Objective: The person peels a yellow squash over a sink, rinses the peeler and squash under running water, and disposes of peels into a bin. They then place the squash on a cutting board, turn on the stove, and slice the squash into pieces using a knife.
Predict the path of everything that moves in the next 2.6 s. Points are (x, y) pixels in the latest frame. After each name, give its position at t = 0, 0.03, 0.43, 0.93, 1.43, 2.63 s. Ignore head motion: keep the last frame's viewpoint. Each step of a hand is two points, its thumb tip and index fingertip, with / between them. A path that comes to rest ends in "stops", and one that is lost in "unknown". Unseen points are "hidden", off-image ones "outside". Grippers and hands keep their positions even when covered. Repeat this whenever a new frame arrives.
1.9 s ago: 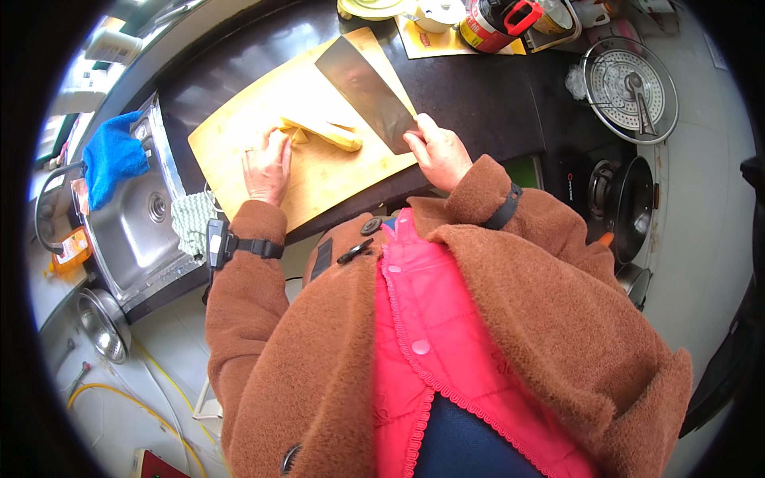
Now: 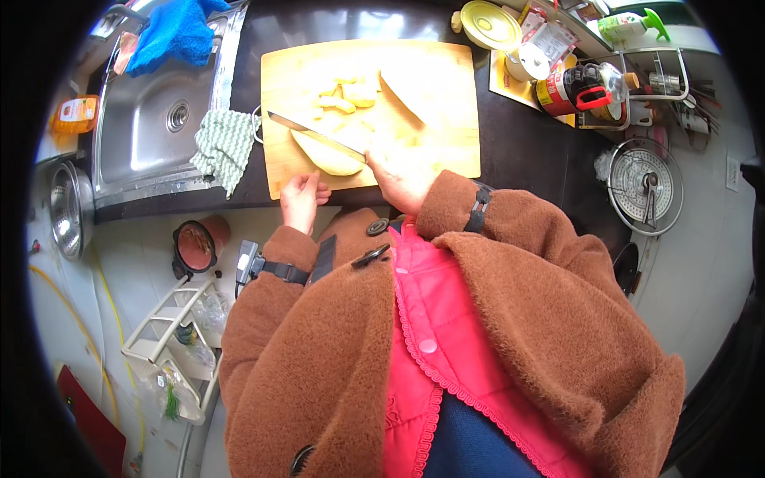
steel cleaver: (318, 136) (318, 136) (295, 110) (315, 138) (318, 142) (313, 133)
right hand: (372, 162)/(372, 155) (372, 163)/(372, 156) (371, 163)/(366, 150) (362, 156)/(361, 140) (352, 154)/(354, 138) (357, 135)/(355, 127)

